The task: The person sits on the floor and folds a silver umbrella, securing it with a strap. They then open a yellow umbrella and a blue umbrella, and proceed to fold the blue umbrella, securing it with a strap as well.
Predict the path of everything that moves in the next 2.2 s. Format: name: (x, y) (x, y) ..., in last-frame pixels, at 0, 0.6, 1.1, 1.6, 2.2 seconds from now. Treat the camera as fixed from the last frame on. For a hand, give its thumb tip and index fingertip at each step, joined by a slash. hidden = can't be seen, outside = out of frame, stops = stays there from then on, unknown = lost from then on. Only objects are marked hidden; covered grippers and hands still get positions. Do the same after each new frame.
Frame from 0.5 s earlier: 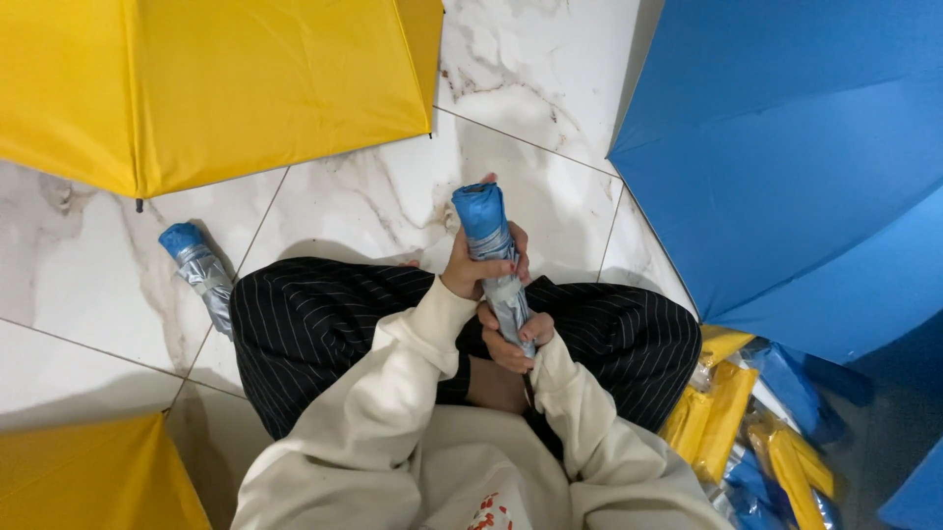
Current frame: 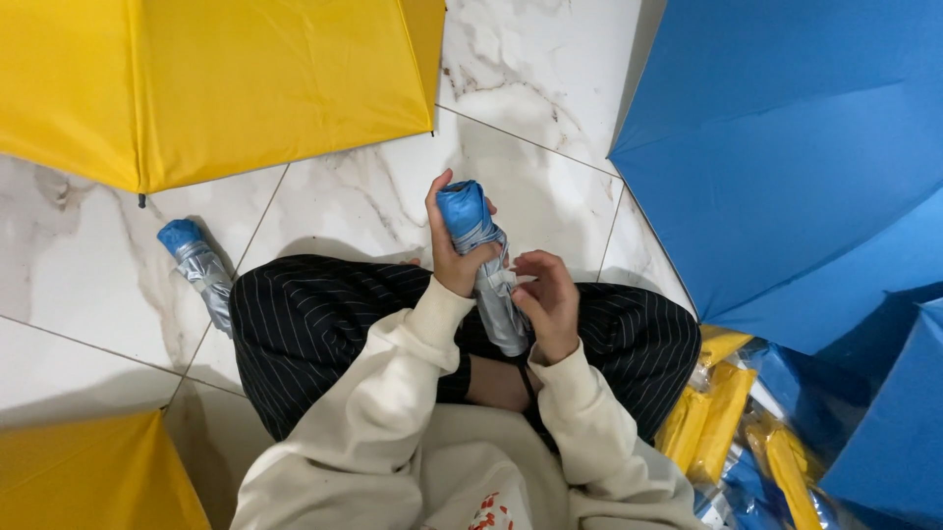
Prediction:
folded blue and silver umbrella: (485, 265) (486, 268) (479, 259) (471, 257) (394, 247)
left hand: (500, 247)/(442, 170) (500, 247)/(450, 174) (494, 244)/(446, 173) (481, 241)/(440, 185) (378, 211)/(301, 216)
right hand: (507, 291)/(519, 262) (527, 273)/(526, 280) (486, 294)/(490, 278) (485, 296)/(480, 275) (560, 321)/(559, 282)

